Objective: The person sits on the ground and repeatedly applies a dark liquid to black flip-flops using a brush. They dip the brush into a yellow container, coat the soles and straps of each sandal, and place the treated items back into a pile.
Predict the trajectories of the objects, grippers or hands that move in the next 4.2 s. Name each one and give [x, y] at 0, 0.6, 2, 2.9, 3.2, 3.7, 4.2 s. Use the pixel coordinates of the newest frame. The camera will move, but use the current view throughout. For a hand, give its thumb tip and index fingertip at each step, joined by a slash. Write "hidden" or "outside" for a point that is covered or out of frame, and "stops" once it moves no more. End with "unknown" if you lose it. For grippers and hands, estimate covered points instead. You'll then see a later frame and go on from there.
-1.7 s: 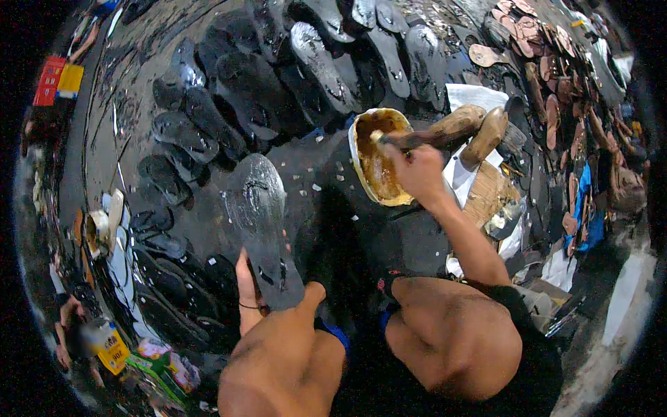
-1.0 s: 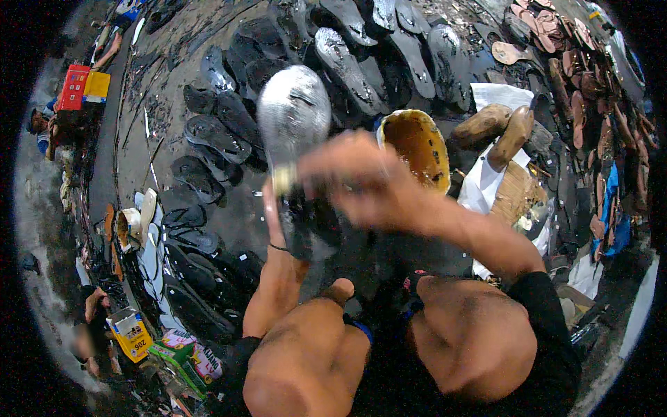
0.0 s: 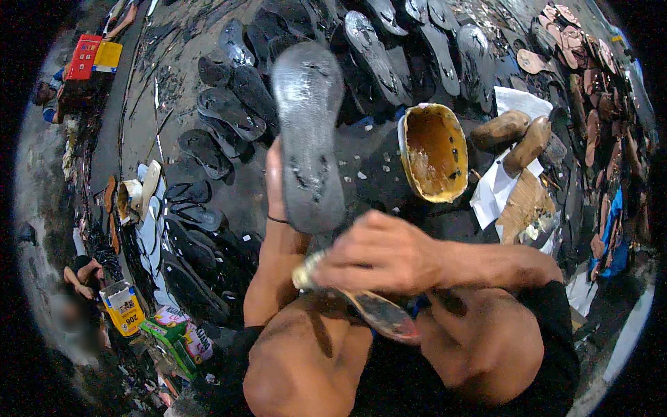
wooden-handled brush: [360, 297] [387, 197] [481, 187] [346, 122] [362, 208] [478, 165] [357, 114]
black flip-flop: [310, 138] [278, 98] [300, 75] stops
black flip-flop: hidden hidden [343, 203] [330, 198] [295, 176] [304, 214] [323, 153]
left hand: [279, 137]/[311, 123] [253, 109]/[268, 95] [366, 200]/[356, 170] [285, 167]/[311, 151] [255, 160]/[280, 140] [282, 224]/[302, 216] [301, 148]/[331, 142]
right hand: [349, 256]/[325, 247] [372, 222]/[364, 210] [458, 207]/[455, 197] [341, 156]/[331, 137] [353, 230]/[338, 217] [468, 184]/[476, 170] [332, 144]/[328, 121]

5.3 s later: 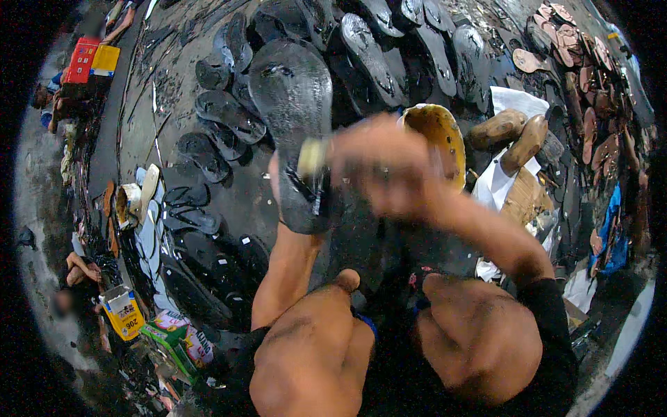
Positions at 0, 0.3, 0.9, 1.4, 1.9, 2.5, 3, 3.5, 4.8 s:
wooden-handled brush: [354, 167] [347, 253] [468, 146] [489, 163] [483, 177] [426, 163] [387, 90] [355, 145] [371, 265]
black flip-flop: [297, 133] [282, 133] [262, 102] stops
black flip-flop: hidden hidden hidden hidden [301, 250] [288, 244] [308, 185] [301, 178] [291, 127]
black flip-flop: [185, 196] [185, 196] [185, 196] [199, 195] [312, 225] [344, 176] stops
left hand: [280, 147]/[303, 136] [260, 130]/[286, 118] [271, 130]/[281, 125] [182, 174]/[186, 184] [336, 246]/[328, 229] [266, 213]/[291, 203] [274, 181]/[294, 160] [257, 172]/[279, 150] [257, 145]/[285, 130]
right hand: [340, 170]/[322, 157] [355, 241]/[330, 226] [447, 151]/[453, 146] [468, 182]/[479, 175] [465, 199]/[477, 191] [388, 181]/[390, 166] [351, 112]/[347, 98] [343, 172]/[331, 154] [364, 258]/[334, 240]

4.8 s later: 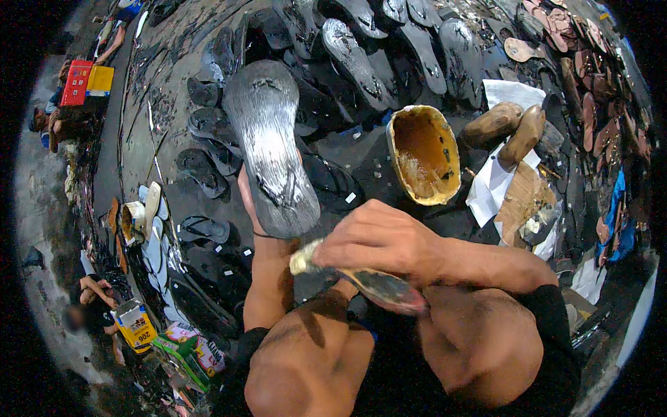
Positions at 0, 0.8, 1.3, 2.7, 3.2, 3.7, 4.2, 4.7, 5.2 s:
wooden-handled brush: [360, 277] [344, 264] [476, 195] [337, 204] [367, 73] [357, 237] [451, 204] [330, 112] [344, 297]
black flip-flop: [271, 148] [312, 133] [409, 42] [411, 48] stops
black flip-flop: [331, 182] [331, 182] [331, 182] [328, 199] [327, 206] [292, 195] [294, 221] [314, 146] [282, 136]
left hand: [247, 163]/[273, 146] [272, 151]/[304, 136] [382, 51]/[385, 50] [287, 173]/[309, 162] [283, 183]/[317, 157] [247, 181]/[269, 164] [297, 176]/[319, 175] [279, 154]/[309, 143] [264, 147]/[282, 135]
right hand: [353, 270]/[320, 255] [331, 243]/[302, 232] [462, 202]/[461, 191] [325, 217]/[311, 202] [344, 111]/[352, 99] [347, 241]/[338, 229] [445, 223]/[455, 212] [311, 149]/[306, 128] [338, 272]/[301, 273]

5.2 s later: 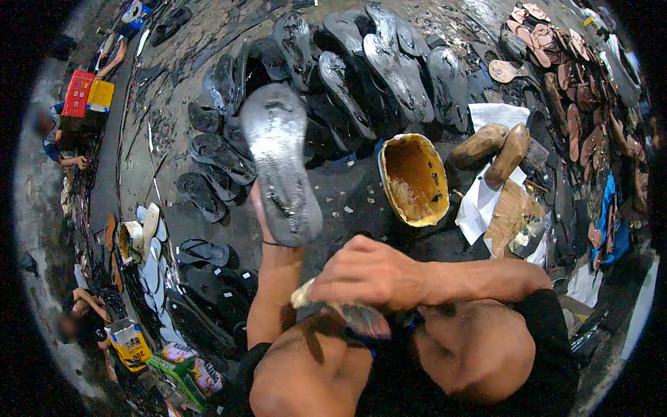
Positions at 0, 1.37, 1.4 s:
wooden-handled brush: [344, 311] [467, 193] [464, 191]
black flip-flop: [281, 165] [294, 66] [294, 66]
left hand: [265, 174]/[282, 164] [333, 73]/[331, 70] [334, 98]/[325, 92]
right hand: [337, 289]/[304, 290] [449, 201]/[449, 192] [450, 197]/[450, 189]

